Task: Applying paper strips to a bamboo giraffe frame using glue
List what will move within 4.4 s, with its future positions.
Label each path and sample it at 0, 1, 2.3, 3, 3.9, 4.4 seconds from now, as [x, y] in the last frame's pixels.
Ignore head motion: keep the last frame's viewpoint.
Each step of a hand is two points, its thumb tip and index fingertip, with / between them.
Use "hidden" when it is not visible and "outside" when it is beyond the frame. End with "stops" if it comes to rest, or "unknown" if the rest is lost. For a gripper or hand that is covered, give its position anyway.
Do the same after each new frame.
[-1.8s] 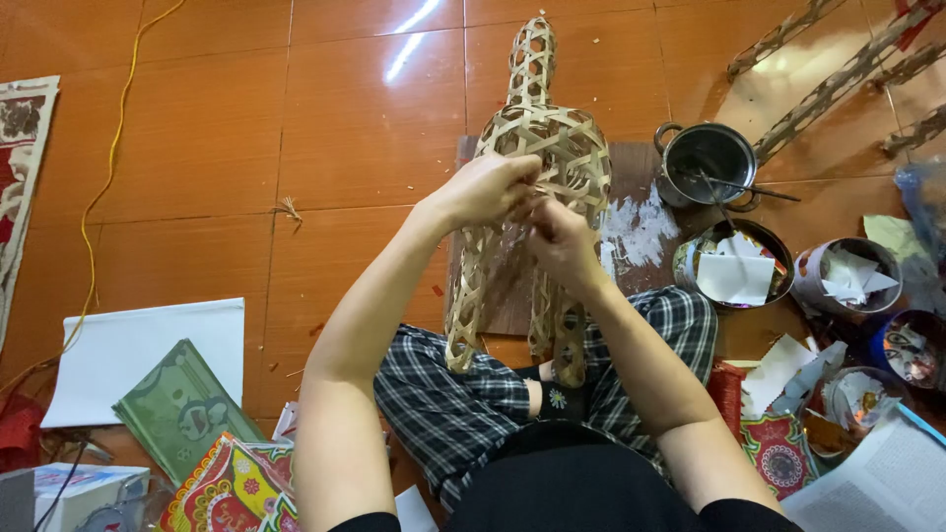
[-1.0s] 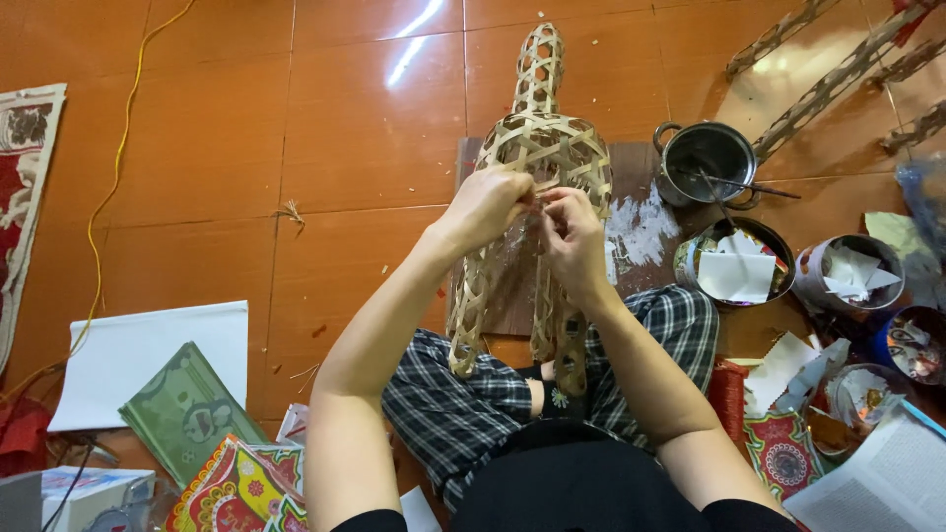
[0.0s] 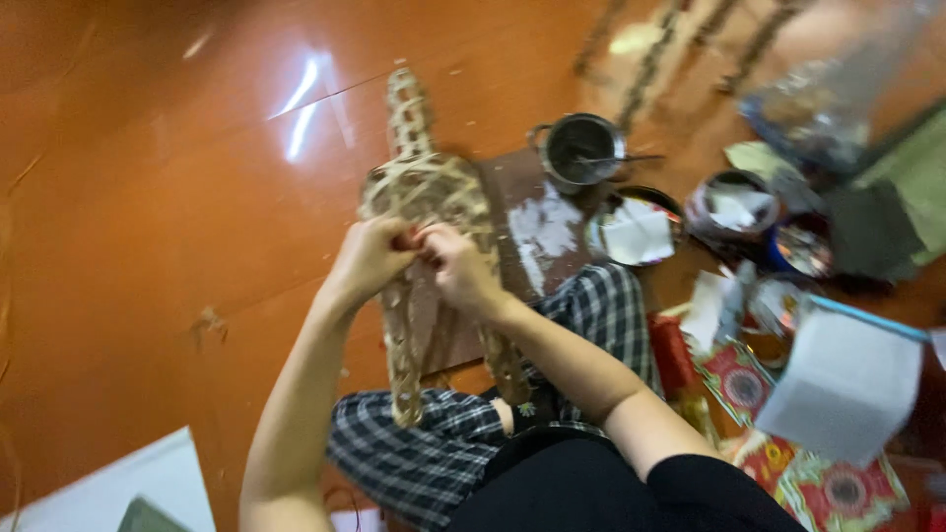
woven bamboo giraffe frame: [429, 229] [425, 233] [464, 243] [467, 273] [461, 276] [455, 258]
left hand: [419, 258]/[408, 252] [394, 230]/[398, 228] [446, 361]/[431, 324] [438, 347]/[438, 343] [445, 355]/[420, 338] [439, 370]/[426, 365]
right hand: [437, 258]/[416, 259] [432, 253]/[418, 242] [492, 315]/[495, 299] [507, 315]/[504, 316] [523, 315]/[521, 321] [500, 354]/[508, 353]

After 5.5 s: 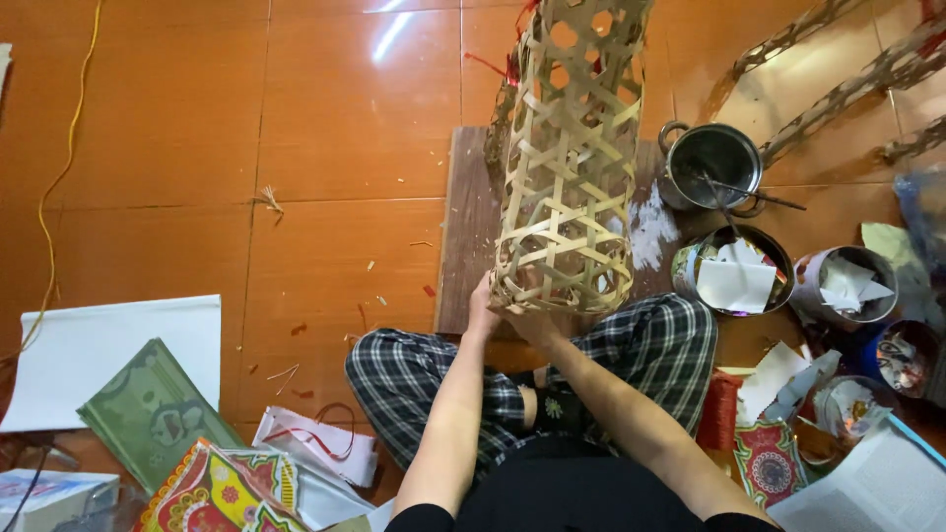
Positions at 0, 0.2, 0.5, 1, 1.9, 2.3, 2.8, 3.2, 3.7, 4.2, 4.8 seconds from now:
woven bamboo giraffe frame: [569, 163] [571, 160] [567, 155] [562, 119] [562, 119] [562, 119] [562, 119] [562, 119] [562, 119] [562, 119] [567, 212]
red-handled scissors: hidden hidden hidden hidden [712, 471] [760, 272] [572, 41] [568, 43] [543, 54] [787, 390] hidden
left hand: [515, 291]/[506, 271] [515, 289]/[507, 269] [512, 295]/[497, 262] [461, 295]/[452, 280] [461, 280]/[460, 269] [480, 111]/[480, 66] [506, 91]/[493, 84] [503, 93]/[493, 94] [470, 87]/[470, 79] [493, 298]/[490, 263] [501, 310]/[490, 289]
right hand: [503, 298]/[500, 299] [504, 295]/[512, 288] [486, 291]/[492, 283] [760, 368]/[753, 365] [698, 472]/[717, 451] [752, 332]/[781, 275] [581, 57]/[587, 44] [531, 68]/[546, 76] [532, 95]/[539, 71] [760, 394]/[776, 409] [614, 319]/[613, 308]

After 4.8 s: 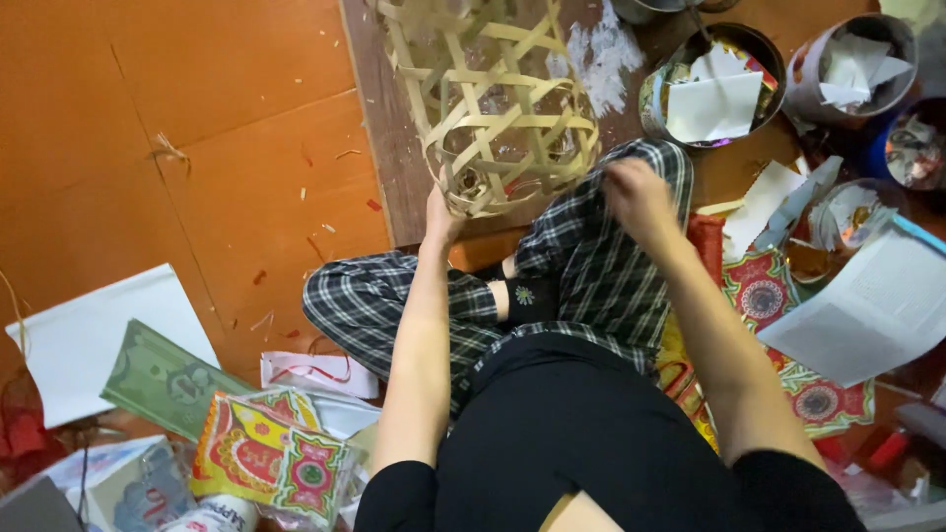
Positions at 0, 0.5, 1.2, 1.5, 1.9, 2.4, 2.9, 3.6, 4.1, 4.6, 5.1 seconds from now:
woven bamboo giraffe frame: [488, 81] [459, 96] [438, 75] [423, 72] [405, 77] [418, 80] [410, 58] [123, 64] [42, 241] [65, 254] [124, 299]
left hand: [479, 192]/[462, 171] [449, 181]/[451, 178] [444, 161]/[445, 156] [427, 172]/[424, 159] [455, 190]/[447, 171] [461, 193]/[450, 168] [435, 168]/[438, 161] [416, 249]/[411, 248] [347, 267]/[356, 273] [339, 270]/[351, 278] [332, 246]/[348, 251]
right hand: [609, 178]/[606, 164] [549, 158]/[545, 147] [557, 134]/[552, 120] [553, 136]/[549, 122] [607, 170]/[604, 153] [581, 210]/[581, 191] [544, 194]/[543, 178] [387, 200]/[396, 189] [285, 252]/[261, 226] [302, 266]/[280, 236] [366, 261]/[369, 249]

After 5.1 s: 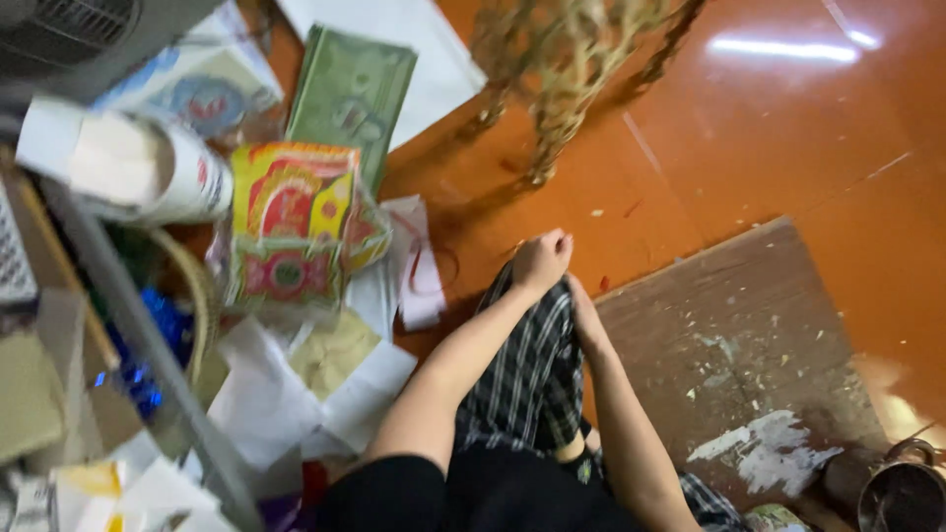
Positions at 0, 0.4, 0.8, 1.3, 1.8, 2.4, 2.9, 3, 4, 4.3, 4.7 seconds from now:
stack of long green cartoon-print paper: [347, 100] [347, 100] [347, 100] [347, 100] [347, 100] [347, 100] [336, 122] [338, 130] [364, 248] [377, 239] [390, 230]
left hand: [571, 242]/[562, 253] [571, 242]/[568, 248] [528, 281]/[511, 260] [474, 318]/[474, 303] [451, 235]/[455, 230] [395, 151]/[380, 147] [321, 82]/[323, 105] [291, 61]/[293, 63] [387, 308]/[409, 283] [415, 277]/[415, 264] [410, 142]/[397, 131]
right hand: [565, 276]/[557, 267] [570, 376]/[582, 355] [608, 385]/[607, 393] [598, 379]/[602, 369] [507, 368]/[499, 352] [512, 375]/[503, 357] [500, 363]/[492, 346] [499, 359]/[490, 342] [502, 346]/[489, 337] [500, 350]/[489, 335] [503, 344]/[495, 328]

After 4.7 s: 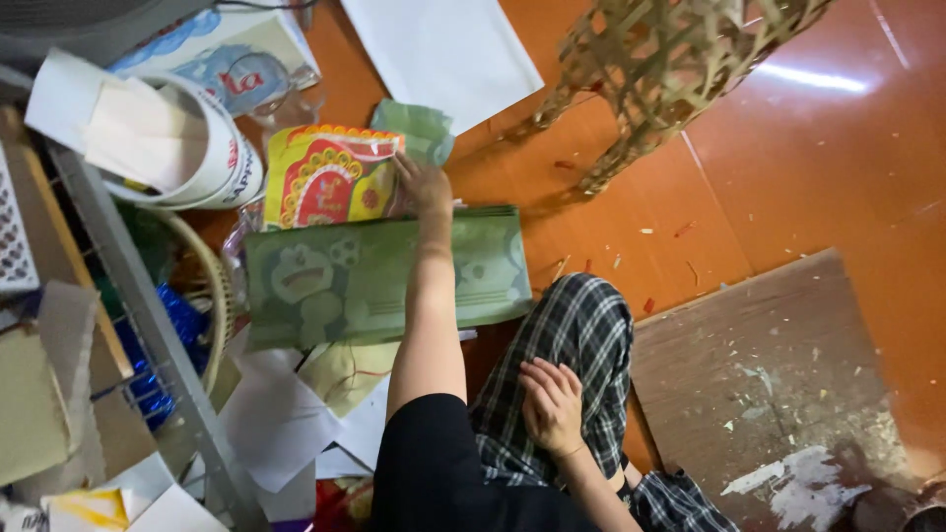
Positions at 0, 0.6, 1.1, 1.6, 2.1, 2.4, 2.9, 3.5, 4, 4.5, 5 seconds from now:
folded light green printed paper: [414, 130] [471, 205] [763, 414] outside [888, 506] [850, 472] outside stops
grey-blue paper cutout with pale patch: hidden [488, 182] [733, 320] [859, 448] [896, 519] [929, 515] [891, 456] [860, 376] [850, 362] [835, 358] [902, 388]
grey-blue notched paper cutout: hidden hidden hidden [886, 475] [771, 436] [732, 404] [760, 419] [808, 446] [776, 442] [798, 449] [756, 435]
left hand: [437, 166]/[424, 154] [448, 194]/[441, 181] [662, 340]/[668, 343] [731, 362]/[749, 364] [703, 376]/[712, 382] [676, 352]/[680, 353] [746, 405]/[787, 351] [757, 374]/[766, 379] [727, 392]/[731, 397] [761, 412]/[745, 384] [716, 386]/[719, 382]
right hand: [526, 390]/[520, 372] [536, 371]/[530, 360] [706, 401]/[709, 392] outside outside outside [891, 515]/[896, 510] [757, 431]/[807, 413] [786, 391]/[795, 397] [777, 384]/[783, 390] [845, 421]/[859, 418]

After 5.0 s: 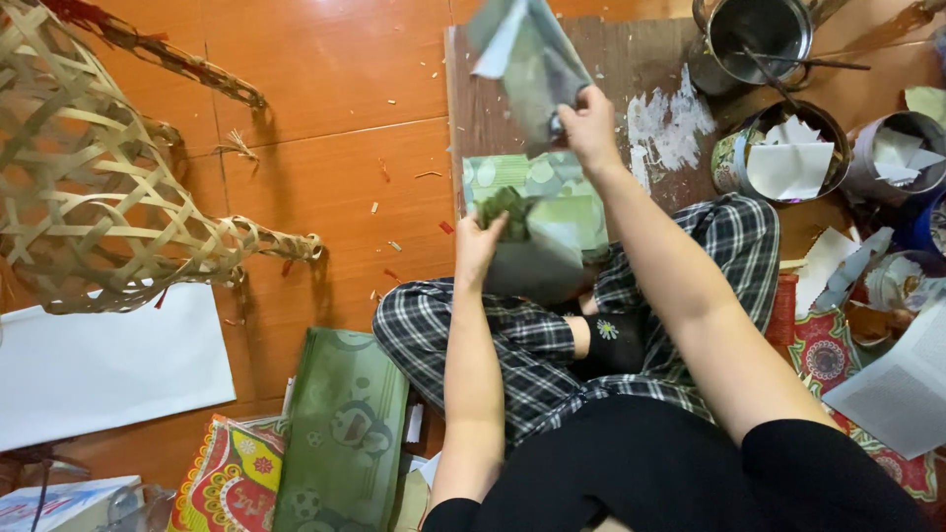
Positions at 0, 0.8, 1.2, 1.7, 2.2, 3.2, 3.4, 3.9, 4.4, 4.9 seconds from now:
folded light green printed paper: [535, 199] [535, 199] [535, 199] [539, 183] [490, 164] [545, 130] stops
grey-blue paper cutout with pale patch: [532, 66] [571, 101] [571, 101] [571, 101] [641, 69] [552, 202] [546, 196] [535, 176] [537, 182] [522, 179]
grey-blue notched paper cutout: [529, 251] [600, 229] [852, 280] [845, 290] stops
long dark glue brush: [810, 61] [810, 61] [810, 61] [810, 61] [810, 61] [810, 61] [810, 61] [768, 34] [771, 38] [729, 52]
left hand: [508, 221]/[507, 213] [486, 219]/[480, 213] [483, 229]/[457, 222] [473, 239]/[440, 222] [460, 221]/[440, 216] [492, 228]/[489, 220] [475, 220]/[472, 213] [470, 212]/[468, 212] [482, 224]/[469, 213] [475, 224]/[461, 209]
right hand: [561, 115]/[561, 101] [651, 204]/[634, 181] [909, 295]/[936, 287] [577, 162]/[565, 145] [619, 113]/[645, 102] [573, 172]/[537, 155] [686, 121]/[682, 89] [720, 70]/[718, 86] [700, 116]/[695, 107] [690, 133]/[690, 114]

